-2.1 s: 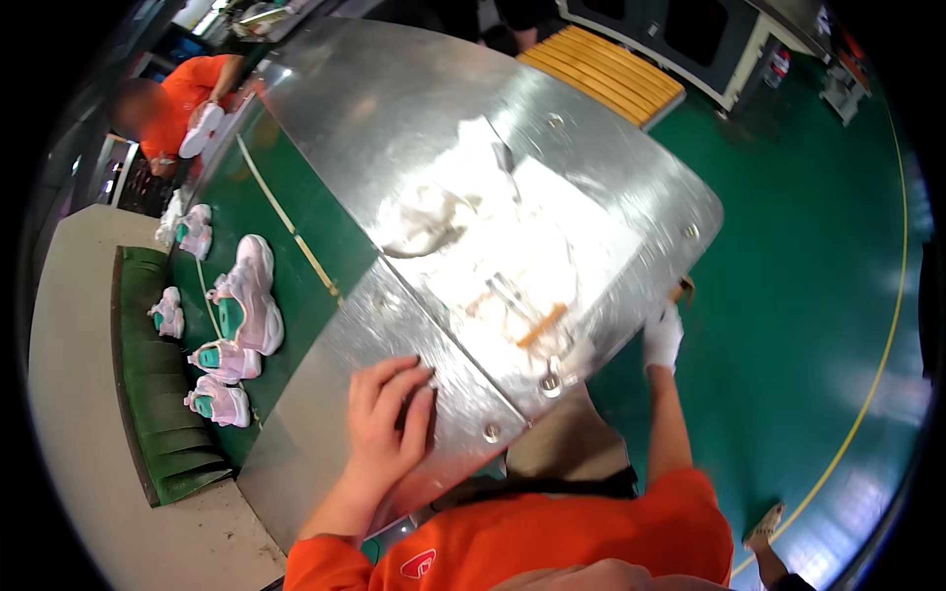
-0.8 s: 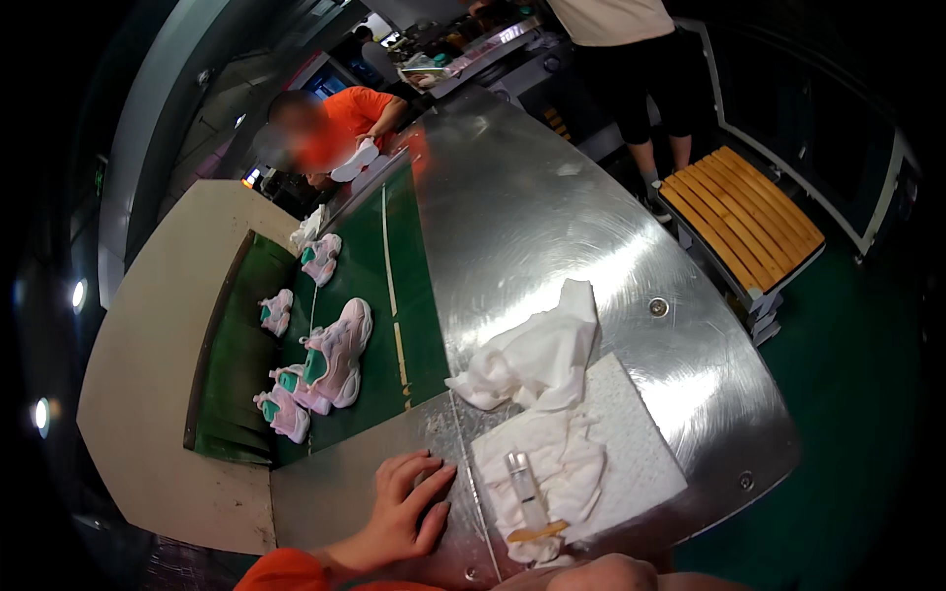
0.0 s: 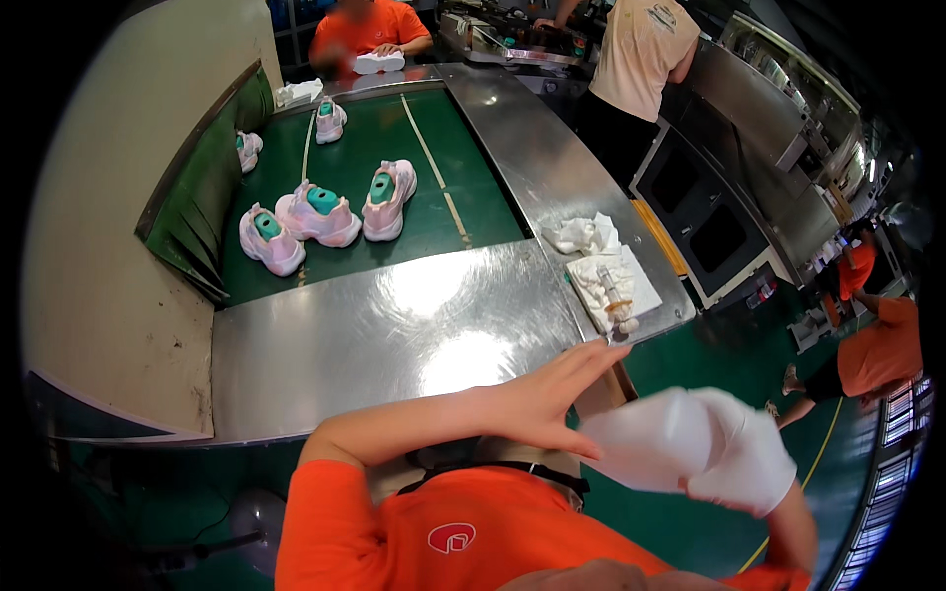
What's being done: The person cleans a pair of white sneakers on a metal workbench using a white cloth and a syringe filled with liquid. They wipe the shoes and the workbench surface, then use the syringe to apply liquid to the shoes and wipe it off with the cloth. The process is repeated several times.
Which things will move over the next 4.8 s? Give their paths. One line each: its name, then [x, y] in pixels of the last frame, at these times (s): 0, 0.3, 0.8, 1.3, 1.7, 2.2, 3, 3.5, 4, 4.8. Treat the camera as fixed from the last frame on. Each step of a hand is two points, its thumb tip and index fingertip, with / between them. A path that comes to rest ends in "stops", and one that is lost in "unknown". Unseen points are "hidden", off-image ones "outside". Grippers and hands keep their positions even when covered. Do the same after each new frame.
white plastic jug: [650, 440] [547, 304] [464, 288] [472, 289] [478, 286] [492, 283] [480, 323] stops
clear syringe with orange finger grip: [613, 297] [623, 291] [638, 281] [563, 192] [548, 196] [522, 203] [578, 386] [574, 392] stops
left hand: [591, 449]/[624, 351] [533, 363]/[495, 256] [456, 333]/[409, 263] [461, 334]/[411, 262] [464, 335]/[413, 259] [474, 339]/[423, 259] [445, 396]/[472, 358] [572, 388]/[585, 392] [570, 381]/[586, 392] [574, 376]/[590, 386]
right hand: [691, 483]/[694, 406] [664, 272]/[662, 206] [654, 303]/[656, 291] [608, 196]/[601, 172] [593, 192]/[583, 174] [574, 161]/[561, 147] [581, 405]/[597, 394] [588, 425]/[599, 381] [600, 444]/[615, 398] [604, 445]/[619, 403]

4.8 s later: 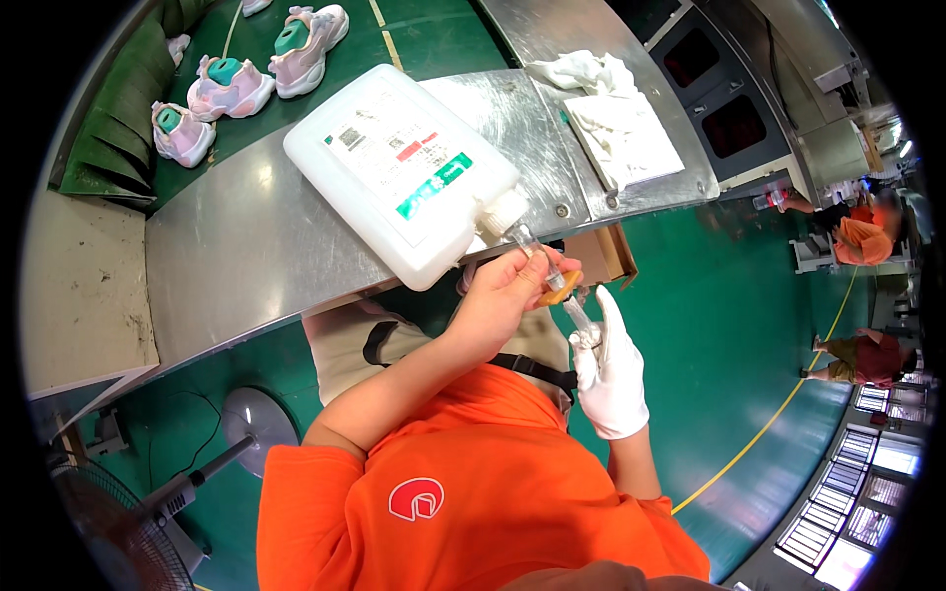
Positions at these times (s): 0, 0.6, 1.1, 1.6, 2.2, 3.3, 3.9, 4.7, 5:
white plastic jug: [399, 173] [399, 173] [424, 162] [731, 327] [644, 337] hidden hidden hidden hidden
clear syringe with orange finger grip: [548, 273] [553, 266] [589, 273] [842, 333] [662, 317] hidden hidden [606, 181] [565, 167]
crumpled white cloth: [585, 72] [585, 72] [585, 72] [585, 72] [585, 72] [585, 72] [585, 72] [597, 100] [561, 92]
left hand: [540, 249]/[564, 263] [489, 333]/[504, 313] [431, 262]/[470, 241] [676, 373]/[757, 314] [633, 343]/[662, 315] [506, 242]/[472, 211] [528, 166]/[557, 146] [565, 88]/[565, 73] [542, 90]/[543, 85]
right hand: [580, 346]/[603, 291] [564, 332]/[597, 257] [601, 322]/[585, 288] [723, 414]/[819, 329] [633, 368]/[654, 344] [532, 276]/[543, 281] [560, 295]/[566, 294] [614, 223]/[624, 159] [561, 195]/[554, 134]

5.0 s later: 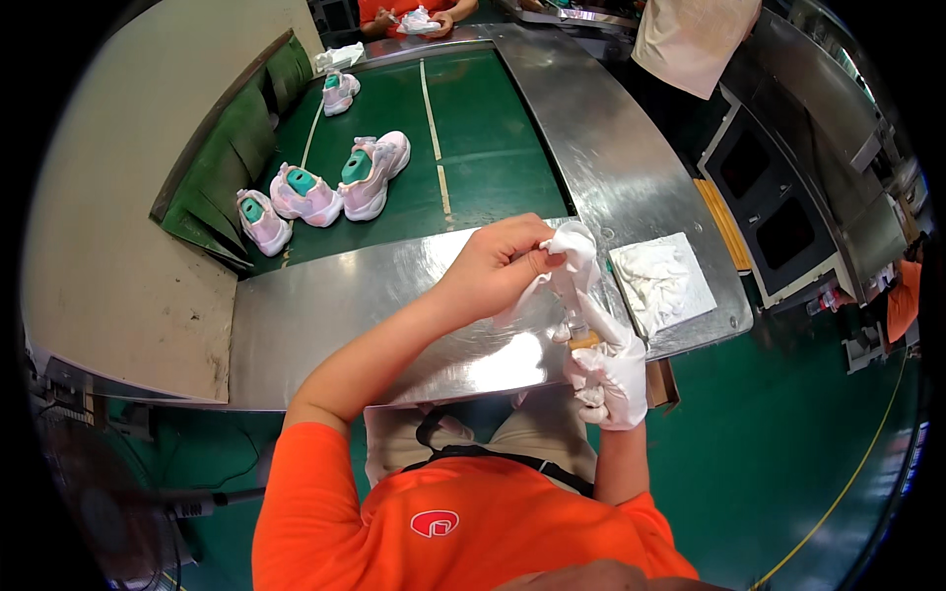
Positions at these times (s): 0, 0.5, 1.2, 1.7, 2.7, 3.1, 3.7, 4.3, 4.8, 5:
clear syringe with orange finger grip: [581, 328] [649, 298] [645, 300] [648, 295] [680, 275] [668, 278] [562, 240] [506, 201] [515, 217] [492, 229]
crumpled white cloth: [571, 269] [622, 209] stops
left hand: [560, 260]/[564, 252] [610, 236]/[622, 207] [604, 270]/[589, 260] [600, 257]/[603, 252] [580, 265]/[583, 251] [545, 284]/[554, 269] [500, 277]/[501, 252] [472, 254]/[475, 243] [478, 264]/[480, 263] [460, 263]/[462, 269]
right hand: [571, 356]/[576, 294] [641, 311]/[656, 289] [641, 320]/[648, 293] [644, 312]/[643, 306] [689, 295]/[680, 278] [677, 293]/[667, 270] [529, 273]/[536, 255] [485, 233]/[490, 222] [496, 254]/[496, 233] [479, 266]/[479, 247]

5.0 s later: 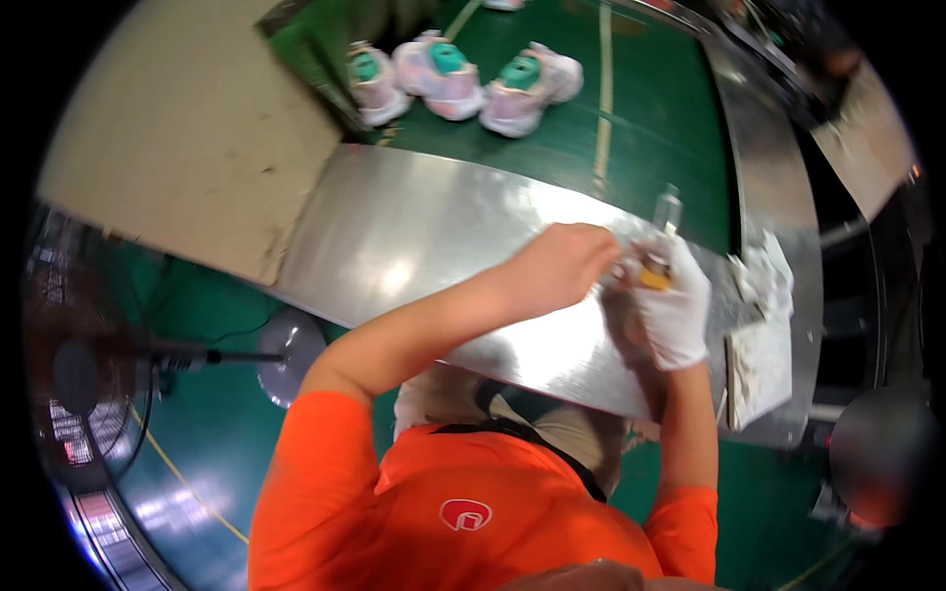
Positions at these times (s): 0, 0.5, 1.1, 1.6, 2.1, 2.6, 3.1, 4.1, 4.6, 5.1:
clear syringe with orange finger grip: [662, 236] [727, 226] [689, 219] [700, 214] [669, 221] [675, 241] [661, 233] [628, 215] [604, 234] [603, 232]
small green needle tip: hidden [625, 252] hidden hidden hidden hidden hidden [642, 243] [577, 163] [587, 170]
left hand: [617, 255]/[610, 258] [618, 248]/[620, 270] [630, 239]/[629, 267] [642, 264]/[640, 281] [634, 205]/[648, 215] [651, 269]/[646, 283] [636, 335]/[625, 325] [636, 244]/[646, 255] [566, 156]/[585, 161] [576, 165]/[595, 171]
right hand: [628, 265]/[640, 246] [683, 240]/[691, 229] [648, 249]/[649, 243] [682, 254]/[663, 249] [656, 249]/[632, 253] [709, 253]/[682, 262] [691, 261]/[694, 301] [607, 279]/[625, 221] [601, 285]/[608, 240] [603, 280]/[607, 240]

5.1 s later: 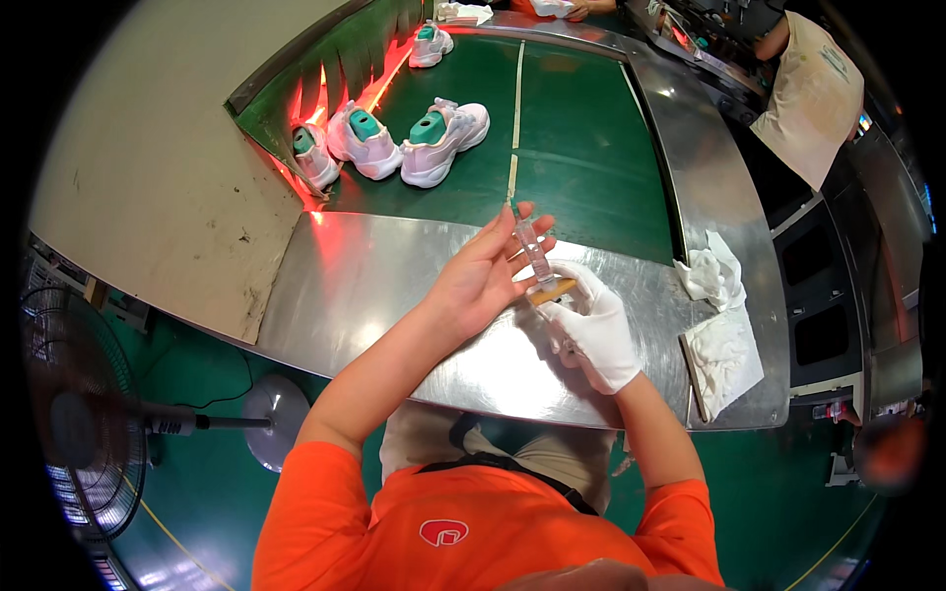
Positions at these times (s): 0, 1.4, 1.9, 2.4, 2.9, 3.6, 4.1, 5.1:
clear syringe with orange finger grip: [538, 262] [547, 257] [548, 266] [542, 275] [542, 282] [541, 264] [544, 301] [549, 283]
left hand: [502, 206]/[523, 208] [517, 205]/[534, 214] [525, 214]/[543, 226] [517, 224]/[540, 237] [522, 229]/[540, 246] [512, 210]/[533, 230] [515, 243]/[539, 267] [530, 223]/[557, 225]
right hand: [544, 305]/[544, 269] [563, 295]/[567, 253] [560, 304]/[563, 262] [557, 321]/[545, 290] [545, 333]/[538, 299] [546, 302]/[557, 265] [585, 330]/[542, 346] [580, 408]/[536, 260]

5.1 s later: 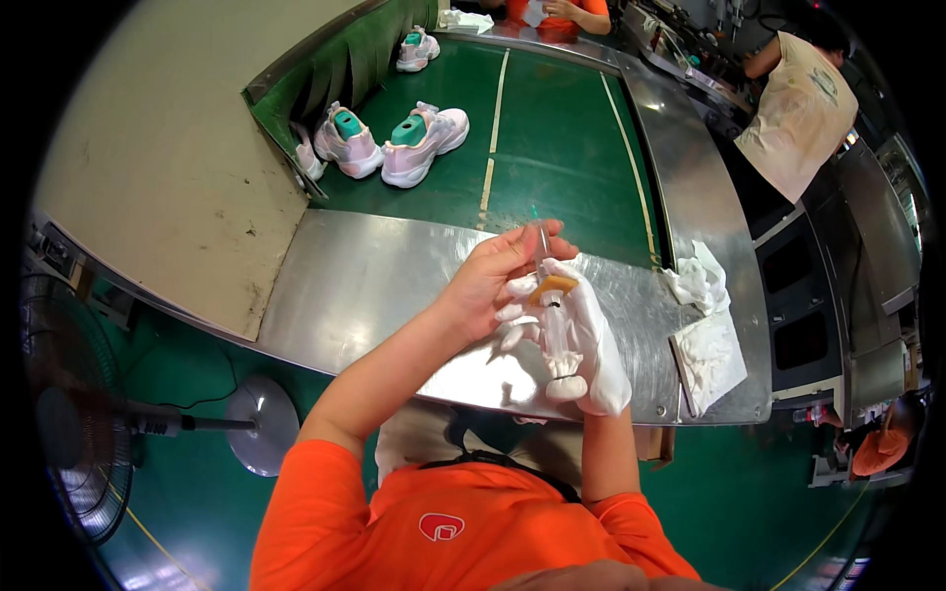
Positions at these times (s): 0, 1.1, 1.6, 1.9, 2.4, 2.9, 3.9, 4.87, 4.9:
clear syringe with orange finger grip: [550, 284] [550, 297] [647, 250] [672, 252] [728, 256] [759, 263] [708, 414] [748, 385] [747, 377]
crumpled white cloth: [698, 278] [698, 278] [698, 278] [698, 278] [698, 278] [698, 278] [698, 278] [710, 286] [711, 296]
small green needle tip: [535, 213] [565, 234] [652, 197] [675, 204] [747, 208] [780, 219] [726, 381] [743, 351] [741, 343]
left hand: [531, 226]/[554, 229] [547, 263]/[583, 263] [552, 240]/[571, 243] [563, 256]/[577, 259] [570, 265]/[579, 270] [574, 271]/[584, 279] [601, 310]/[599, 309] [709, 273]/[708, 271] [713, 281]/[711, 282]
right hand: [588, 400]/[537, 262] [526, 383]/[527, 313] [649, 297]/[623, 263] [672, 297]/[651, 265] [709, 307]/[699, 268] [727, 318]/[732, 278] [660, 472]/[704, 408] [767, 478]/[749, 386] [769, 474]/[749, 377]

